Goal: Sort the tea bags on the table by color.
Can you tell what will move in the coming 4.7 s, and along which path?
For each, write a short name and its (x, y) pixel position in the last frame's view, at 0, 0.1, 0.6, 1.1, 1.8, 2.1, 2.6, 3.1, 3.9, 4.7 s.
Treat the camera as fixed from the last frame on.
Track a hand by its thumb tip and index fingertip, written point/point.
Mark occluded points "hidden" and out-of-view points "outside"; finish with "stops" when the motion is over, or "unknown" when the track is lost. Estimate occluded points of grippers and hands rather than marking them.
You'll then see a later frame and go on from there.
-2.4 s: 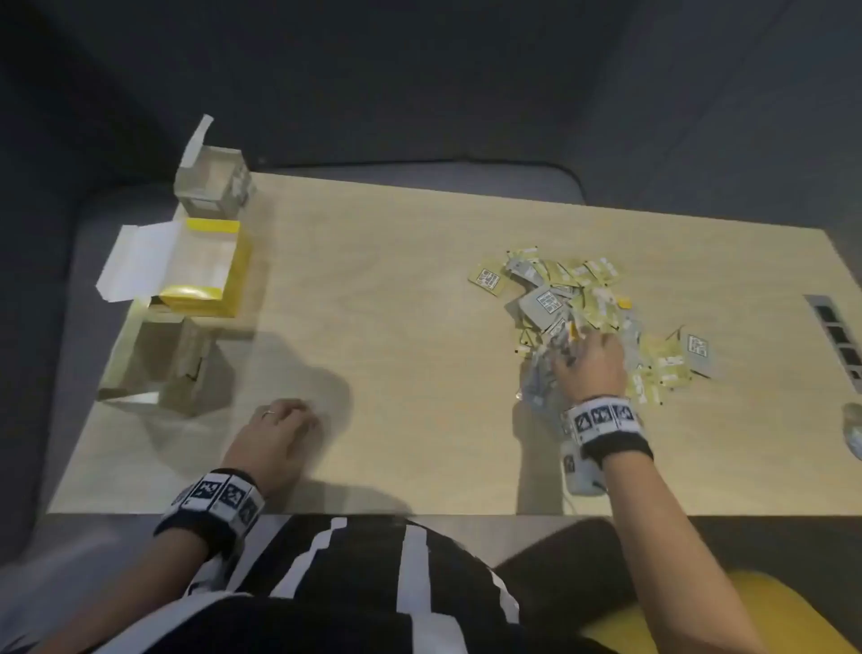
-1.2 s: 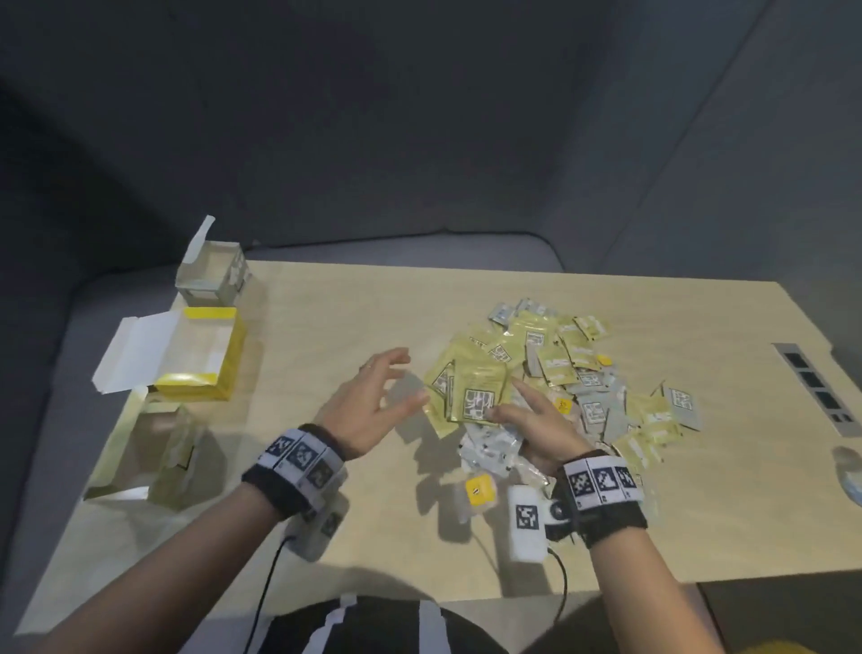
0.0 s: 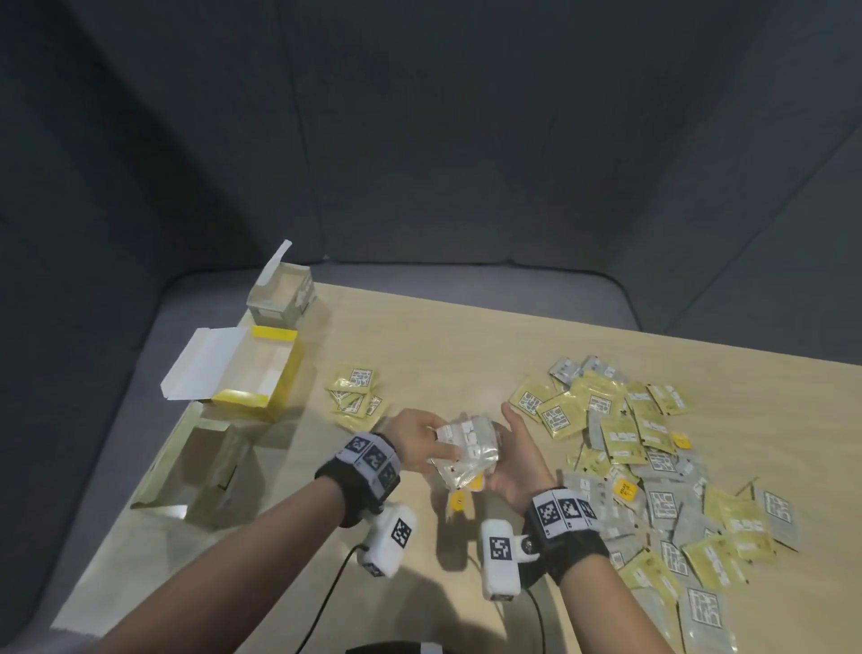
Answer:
grey tea sachet: (469, 438) (458, 420) (464, 377) (456, 363) (464, 361) stops
grey tea sachet: hidden hidden (472, 403) (482, 386) (476, 399) (456, 391) (473, 397) (460, 387) (362, 355) (362, 355)
bunch of yellow-tagged pyramid tea bags: (463, 477) (479, 458) (502, 445) (500, 458) (441, 449) (386, 456) (395, 432) (358, 456) (440, 418) (478, 388)
left hand: (460, 453)/(451, 438) (451, 435)/(447, 425) (461, 395)/(461, 393) (456, 376)/(453, 376) (459, 417)/(457, 433) (395, 458)/(390, 447) (391, 397)/(413, 412) (364, 445)/(370, 445) (445, 383)/(445, 381) (391, 450)/(384, 426)
right hand: (497, 405)/(461, 419) (490, 420)/(466, 426) (475, 441)/(490, 413) (485, 438)/(480, 437) (461, 418)/(439, 417) (440, 396)/(458, 384) (412, 426)/(387, 415) (458, 401)/(453, 370) (443, 362)/(418, 375) (462, 403)/(478, 387)

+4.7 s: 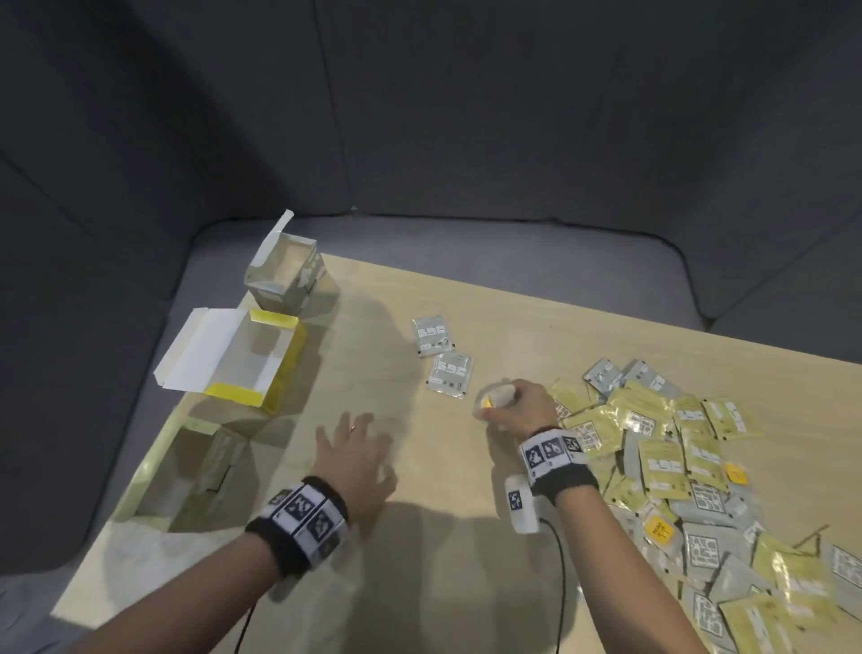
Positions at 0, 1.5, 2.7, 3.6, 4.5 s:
bunch of yellow-tagged pyramid tea bags: (497, 396) (474, 355) (466, 356) stops
bunch of green tea sachets: hidden (597, 423) (637, 417) (339, 490) (333, 485)
green tea sachet: hidden hidden hidden (544, 422) (350, 570)
left hand: (392, 467)/(388, 434) (438, 420)/(474, 372) (521, 435)/(518, 408) (328, 488)/(325, 446) (322, 501)/(324, 449)
right hand: (477, 415)/(498, 393) (551, 449)/(561, 425) (644, 427)/(664, 403) (552, 425)/(561, 405) (372, 555)/(389, 498)

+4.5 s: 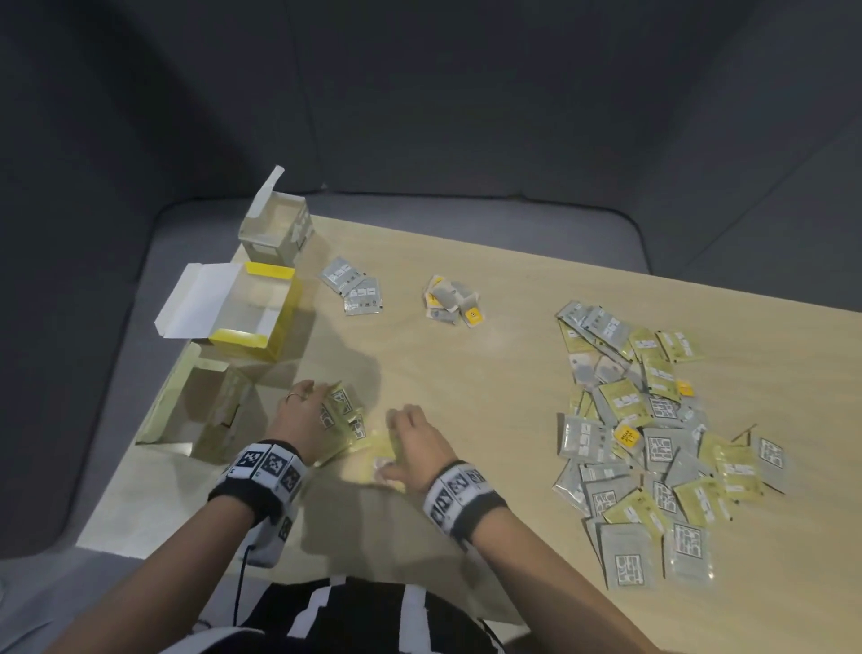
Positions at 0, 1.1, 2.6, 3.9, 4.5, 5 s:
bunch of green tea sachets: (339, 414) (318, 423) (318, 423) (318, 423) (318, 423) hidden
green tea sachet: (370, 461) (387, 464) (387, 464) hidden hidden hidden
bunch of grey tea sachets: (586, 442) (591, 458) (566, 481) (527, 400) (514, 415) (395, 296)
green tea sachet: (637, 514) (615, 516) (652, 482) (612, 443) (536, 405) (534, 411)
left hand: (330, 428)/(327, 385) (594, 467)/(582, 412) (545, 499)/(550, 446) (537, 407)/(528, 390) (520, 437)/(519, 416) (412, 319)/(384, 315)
right hand: (380, 470)/(392, 422) (608, 534)/(646, 506) (648, 489)/(663, 496) (605, 449)/(610, 450) (549, 441)/(541, 440) (532, 424)/(545, 429)

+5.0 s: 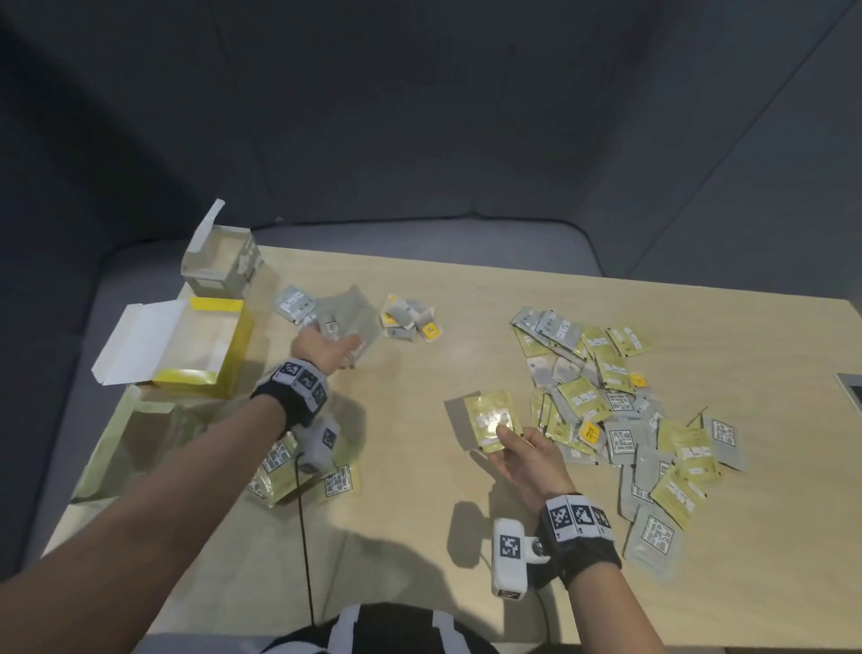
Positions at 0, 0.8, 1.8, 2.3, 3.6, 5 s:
bunch of grey tea sachets: (346, 318) (324, 346) (318, 338) stops
green tea sachet: (493, 418) (431, 404) (340, 453) (296, 476) stops
bunch of grey tea sachets: hidden hidden (649, 493) (650, 479) (505, 456) (493, 437)
left hand: (367, 339)/(339, 339) (435, 400)/(424, 378) (383, 374)/(356, 346) (439, 475)/(440, 433) (484, 450)/(483, 446) (461, 408)/(471, 421)
right hand: (494, 431)/(507, 435) (449, 421)/(452, 411) (556, 513)/(549, 503) (609, 503)/(683, 461) (605, 526)/(641, 517) (496, 432)/(497, 419)

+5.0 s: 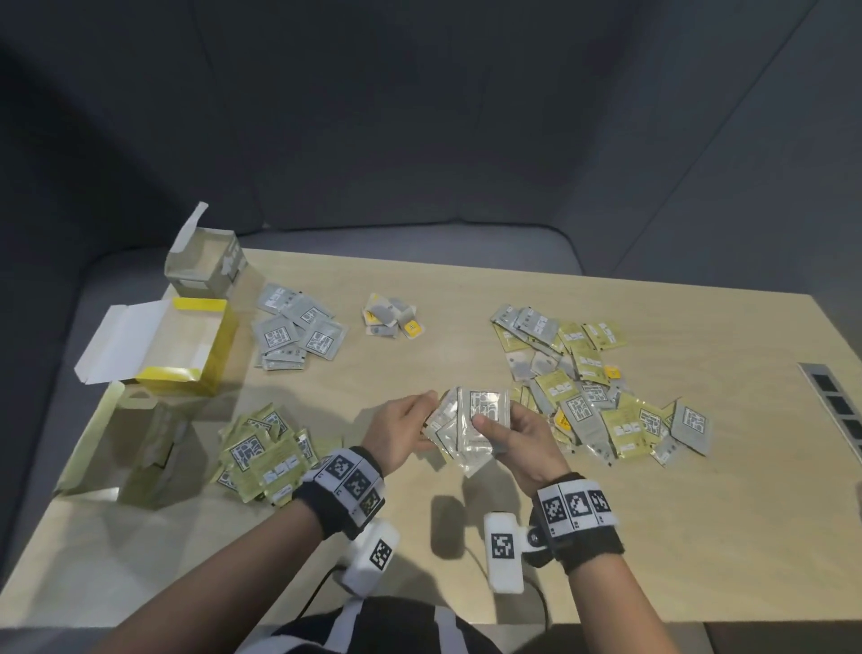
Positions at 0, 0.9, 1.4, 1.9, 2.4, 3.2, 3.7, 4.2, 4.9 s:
bunch of grey tea sachets: (469, 423) (300, 332) (308, 341) stops
green tea sachet: hidden (455, 417) (363, 447) (314, 463) (314, 463) (314, 463) (314, 463) hidden hidden
yellow-tagged pyramid tea bag: (562, 422) (562, 422) (562, 422) hidden hidden (470, 391) (393, 316) (388, 327) (388, 327)
bunch of green tea sachets: hidden hidden (553, 390) (542, 392) (577, 374) (484, 437) (491, 428) (469, 412) (452, 386)
grey tea sachet: hidden hidden hidden hidden hidden (488, 495) (492, 484) (470, 476) (452, 453)
green tea sachet: hidden hidden hidden hidden hidden (522, 438) (526, 436) (506, 427) (506, 405)
left hand: (438, 396)/(449, 409) (301, 351)/(264, 337) (363, 431)/(374, 409) (396, 491)/(414, 471) (403, 483)/(420, 465) (469, 394)/(457, 382) (406, 318)/(388, 309) (474, 423)/(466, 379) (463, 391)/(445, 363)
right hand: (472, 419)/(474, 408) (475, 430)/(463, 421) (464, 424)/(474, 423) (513, 420)/(539, 393) (571, 394)/(588, 366) (493, 455)/(490, 426) (501, 452)/(500, 427) (477, 440)/(476, 417) (484, 412)/(481, 404)

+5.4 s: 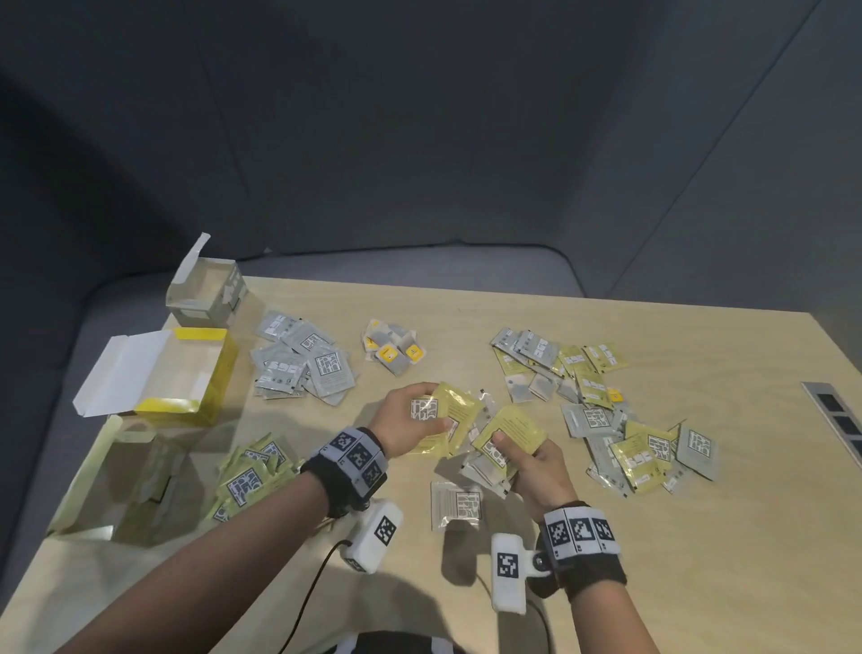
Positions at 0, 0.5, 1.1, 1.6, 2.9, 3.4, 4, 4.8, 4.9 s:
bunch of green tea sachets: (444, 417) (316, 463) (284, 478) (284, 478) hidden hidden hidden hidden hidden
grey tea sachet: (457, 506) (457, 506) (457, 506) (457, 506) (457, 506) (457, 506) (450, 500) (313, 354) (315, 353)
green tea sachet: (512, 434) (512, 445) (487, 442) (473, 445) (467, 403) (473, 423) (324, 484) hidden hidden
grey tea sachet: (482, 415) (469, 429) (408, 410) (430, 425) (327, 376) (327, 376) (327, 376) hidden hidden
grey tea sachet: (607, 461) (607, 461) (607, 461) (607, 461) (607, 461) (607, 461) (607, 461) (602, 435) (611, 428)
left hand: (451, 421)/(446, 392) (311, 462)/(326, 430) (405, 410)/(402, 378) (434, 432)/(431, 428) (445, 425)/(437, 404) (426, 350)/(407, 329) (319, 473)/(325, 451) (294, 373)/(299, 355) (305, 383)/(309, 359)
right hand: (493, 437)/(492, 429) (496, 442)/(492, 436) (473, 441)/(471, 431) (456, 447)/(458, 439) (459, 402)/(458, 399) (480, 434)/(483, 426) (458, 518)/(459, 480) (577, 451)/(596, 431) (584, 451)/(627, 424)

